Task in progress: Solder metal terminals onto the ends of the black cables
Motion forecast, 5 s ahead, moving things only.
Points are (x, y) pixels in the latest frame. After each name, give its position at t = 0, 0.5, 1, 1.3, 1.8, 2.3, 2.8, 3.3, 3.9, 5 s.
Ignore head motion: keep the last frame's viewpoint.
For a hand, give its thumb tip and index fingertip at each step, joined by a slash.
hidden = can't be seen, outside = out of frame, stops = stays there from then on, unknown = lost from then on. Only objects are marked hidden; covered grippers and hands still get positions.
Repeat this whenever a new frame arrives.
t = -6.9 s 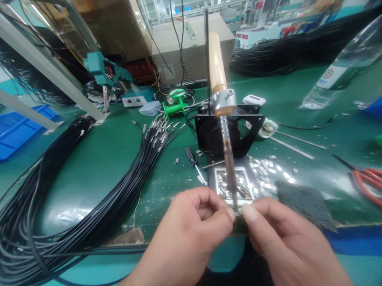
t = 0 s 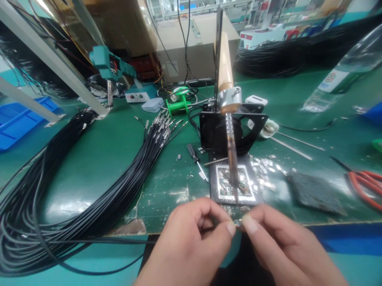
black cable with metal terminal: (119, 241) (119, 241) (112, 241) (107, 240) (106, 239) (105, 239) (113, 238) (108, 240) (108, 240) (114, 242)
left hand: (234, 228)/(234, 232) (237, 221)/(232, 226) (244, 219)/(231, 217) (242, 213)/(230, 216) (238, 212)/(230, 214) (240, 210)/(231, 213) (247, 209)/(229, 213) (247, 206)/(229, 211) (245, 206)/(229, 213) (238, 214)/(231, 215)
right hand: (241, 217)/(247, 240) (242, 213)/(252, 242) (246, 206)/(253, 237) (243, 199)/(249, 228) (240, 199)/(248, 221) (245, 199)/(255, 233) (243, 196)/(248, 224) (245, 195)/(253, 228) (242, 197)/(251, 226) (240, 200)/(248, 222)

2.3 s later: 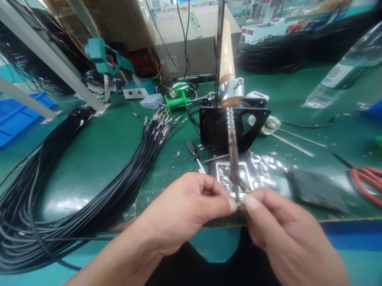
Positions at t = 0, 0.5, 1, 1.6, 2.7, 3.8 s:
black cable with metal terminal: (101, 238) (109, 237) (104, 238) (104, 239) (111, 241) (116, 240)
left hand: (241, 207)/(231, 210) (248, 206)/(230, 211) (248, 203)/(230, 209) (246, 204)/(229, 210) (238, 211)/(231, 213) (232, 205)/(230, 208)
right hand: (245, 196)/(255, 230) (244, 193)/(249, 222) (245, 192)/(253, 225) (243, 194)/(251, 223) (241, 197)/(248, 219) (244, 193)/(254, 229)

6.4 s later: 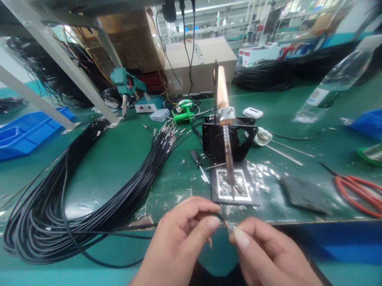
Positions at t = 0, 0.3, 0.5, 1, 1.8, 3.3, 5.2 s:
black cable with metal terminal: (122, 234) (127, 234) (132, 232) (136, 231) (136, 231) (134, 232) (128, 234)
left hand: (220, 216)/(223, 218) (221, 216)/(226, 220) (223, 215)/(229, 221) (222, 207)/(229, 212) (223, 205)/(230, 210) (223, 209)/(230, 215) (219, 228)/(226, 235)

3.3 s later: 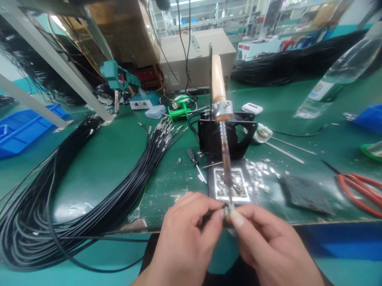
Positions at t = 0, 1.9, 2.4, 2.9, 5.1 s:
black cable with metal terminal: (122, 239) (116, 242) (113, 244) (111, 245) (108, 252)
dark gray square pad: (306, 195) (306, 195) (273, 211) (239, 226) (293, 206)
left hand: (219, 212)/(227, 218) (215, 232)/(223, 240) (214, 235)/(221, 241) (220, 247)/(223, 250) (218, 273)/(233, 265)

